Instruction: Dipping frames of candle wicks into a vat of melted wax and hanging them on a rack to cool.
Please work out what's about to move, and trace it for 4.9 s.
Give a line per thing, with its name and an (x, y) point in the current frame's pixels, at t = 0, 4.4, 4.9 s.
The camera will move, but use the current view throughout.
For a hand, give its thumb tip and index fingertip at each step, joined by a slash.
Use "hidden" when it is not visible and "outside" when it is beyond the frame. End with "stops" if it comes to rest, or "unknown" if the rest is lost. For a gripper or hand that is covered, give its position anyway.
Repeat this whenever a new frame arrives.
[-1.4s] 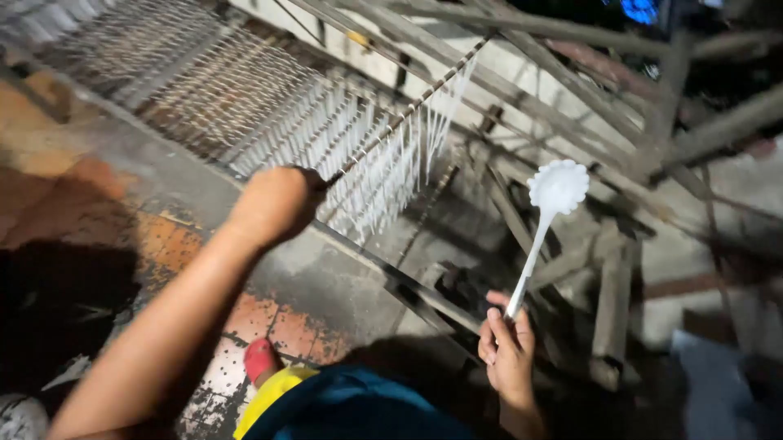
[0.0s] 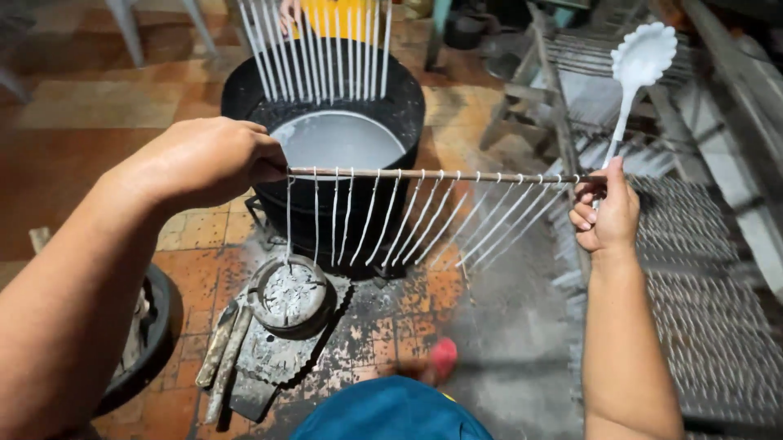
wax-coated ladle: (626, 104) (342, 134) (365, 191)
right hand: (621, 158)/(592, 181) (367, 124)/(369, 130) (382, 178)/(383, 182)

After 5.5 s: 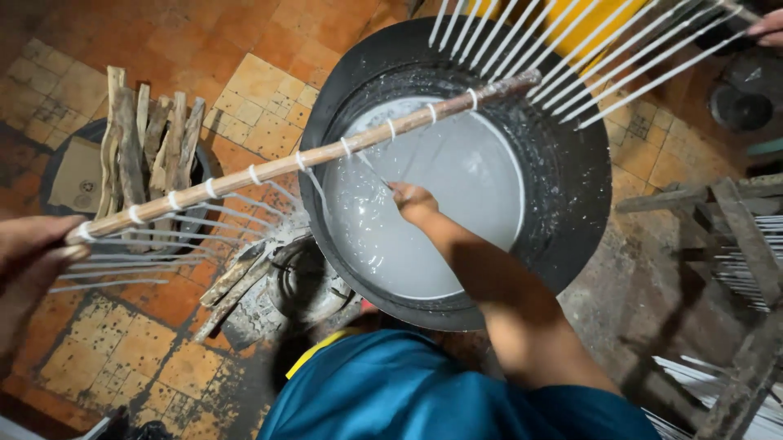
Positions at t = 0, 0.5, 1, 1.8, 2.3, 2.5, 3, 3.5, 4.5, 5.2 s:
wooden rod with hanging candle wicks: (306, 160) (359, 143) (510, 165) (625, 204) (570, 240) (531, 224) (471, 190) (427, 198) (420, 189) (438, 186)
wax-coated ladle: (377, 175) (435, 209) (477, 285) outside (631, 429) (631, 420) (639, 381) (637, 344) (625, 330) (715, 326)
left hand: (69, 246)/(74, 217) (144, 242)/(139, 223) (292, 212)/(275, 181) (481, 197)/(469, 194) (446, 228)/(437, 204) (462, 223)/(461, 203) (430, 177)/(418, 176) (409, 196)/(408, 196) (404, 189)/(401, 192) (416, 186)/(418, 186)
right hand: (399, 191)/(388, 186) (472, 283)/(465, 260) (486, 365)/(483, 335) outside outside outside outside/(557, 435) (547, 404)/(553, 401) (525, 370)/(541, 367) (633, 377)/(616, 384)

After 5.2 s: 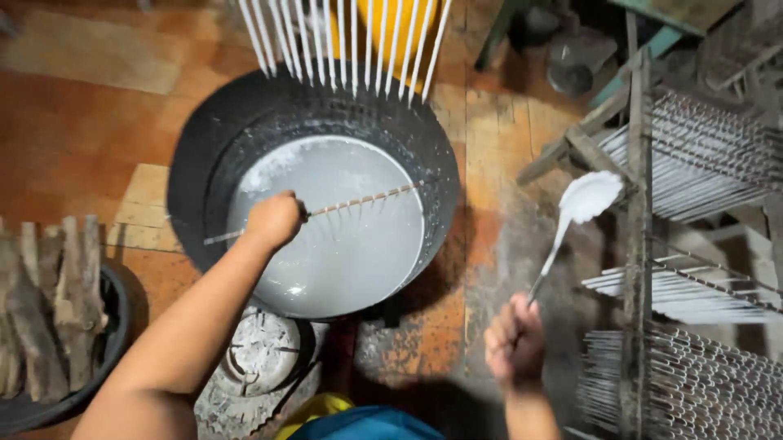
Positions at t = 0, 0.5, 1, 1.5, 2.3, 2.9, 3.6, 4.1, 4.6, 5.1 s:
wooden rod with hanging candle wicks: (321, 211) (289, 123) (267, 109) (274, 104) (301, 97) (309, 159) (333, 228) (341, 225) (340, 225) (338, 210)
wax-coated ladle: (562, 232) (652, 128) (689, 25) outside outside (655, 152) (480, 215) (495, 249) (498, 254) (496, 247)
left hand: (300, 218)/(304, 218) (235, 131)/(223, 121) (172, 131)/(179, 106) (200, 129)/(183, 137) (322, 100)/(330, 77) (280, 158)/(272, 155) (319, 229)/(320, 233) (331, 229)/(331, 229) (329, 227)/(329, 228) (328, 211)/(326, 211)
right hand: (528, 303)/(519, 316) (576, 166)/(560, 160) (623, 74)/(572, 78) (691, 51)/(650, 69) (649, 71)/(615, 84) (575, 201)/(557, 171) (429, 258)/(410, 249) (427, 273)/(413, 269) (427, 274)/(415, 270) (428, 269)/(408, 263)

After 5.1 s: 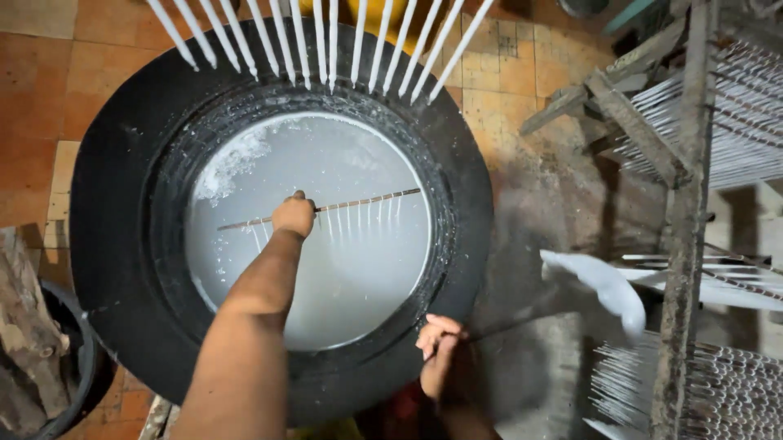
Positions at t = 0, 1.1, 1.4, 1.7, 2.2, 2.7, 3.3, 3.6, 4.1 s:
wooden rod with hanging candle wicks: (323, 209) (267, 225) (250, 250) (313, 278) (325, 242) (323, 239) (294, 265) (245, 268) (158, 248)
wax-coated ladle: (544, 308) outside outside (597, 409) (521, 343) (516, 333) (525, 295) (499, 286) (415, 249)
left hand: (311, 213)/(309, 212) (231, 221)/(194, 205) (169, 265)/(157, 244) (268, 279)/(253, 281) (311, 249)/(306, 246) (315, 246)/(313, 242) (279, 277)/(275, 274) (207, 282)/(209, 289) (104, 286)/(109, 274)
right hand: (458, 338)/(428, 320) outside outside outside (510, 438)/(490, 417) (506, 430)/(489, 413) (636, 383)/(609, 350) (610, 329)/(577, 299) (440, 234)/(442, 235)

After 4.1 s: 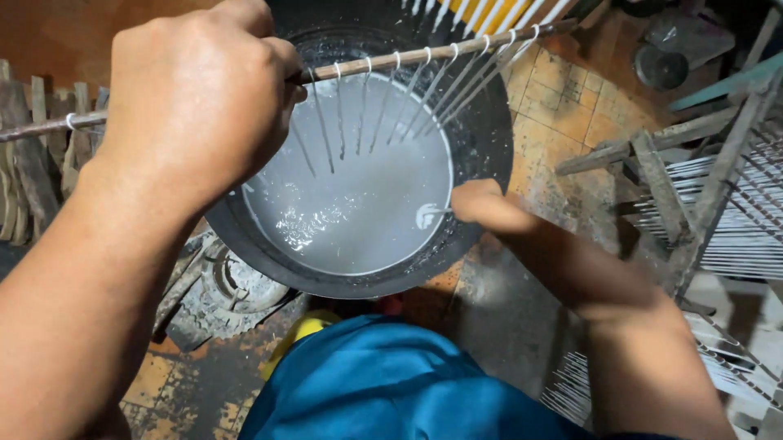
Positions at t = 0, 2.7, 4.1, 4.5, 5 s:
wooden rod with hanging candle wicks: (312, 76) hidden (324, 44) (362, 89) (348, 162)
wax-coated ladle: (438, 211) (297, 184) (420, 279) (469, 318) (512, 331)
right hand: (464, 205)/(464, 209) (323, 201)/(320, 200) (432, 370)/(433, 346) (459, 425)/(452, 392) (463, 429)/(464, 409)

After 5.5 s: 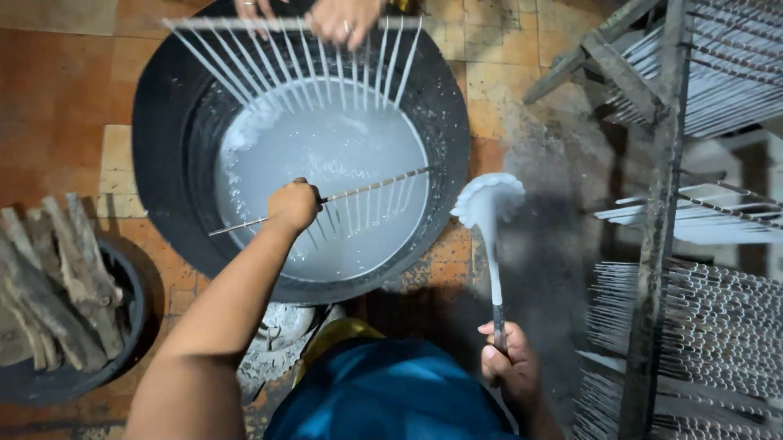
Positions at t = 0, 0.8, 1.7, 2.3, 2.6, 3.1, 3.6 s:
wooden rod with hanging candle wicks: (328, 199) (331, 193) (275, 96) (268, 114) (316, 188) (326, 186) (336, 192)
wax-coated ladle: (492, 247) (501, 234) (508, 263) (507, 266) (501, 259) (503, 250) (530, 272)
left hand: (320, 206)/(315, 201) (321, 199)/(317, 201) (246, 112)/(244, 98) (232, 124)/(234, 118) (304, 193)/(295, 189) (317, 190)/(316, 190) (327, 201)/(320, 199)
right hand: (487, 348)/(482, 332) (484, 333)/(483, 316) (491, 369)/(488, 352) (487, 372)/(484, 356) (484, 365)/(481, 347) (479, 347)/(481, 330) (496, 366)/(500, 349)

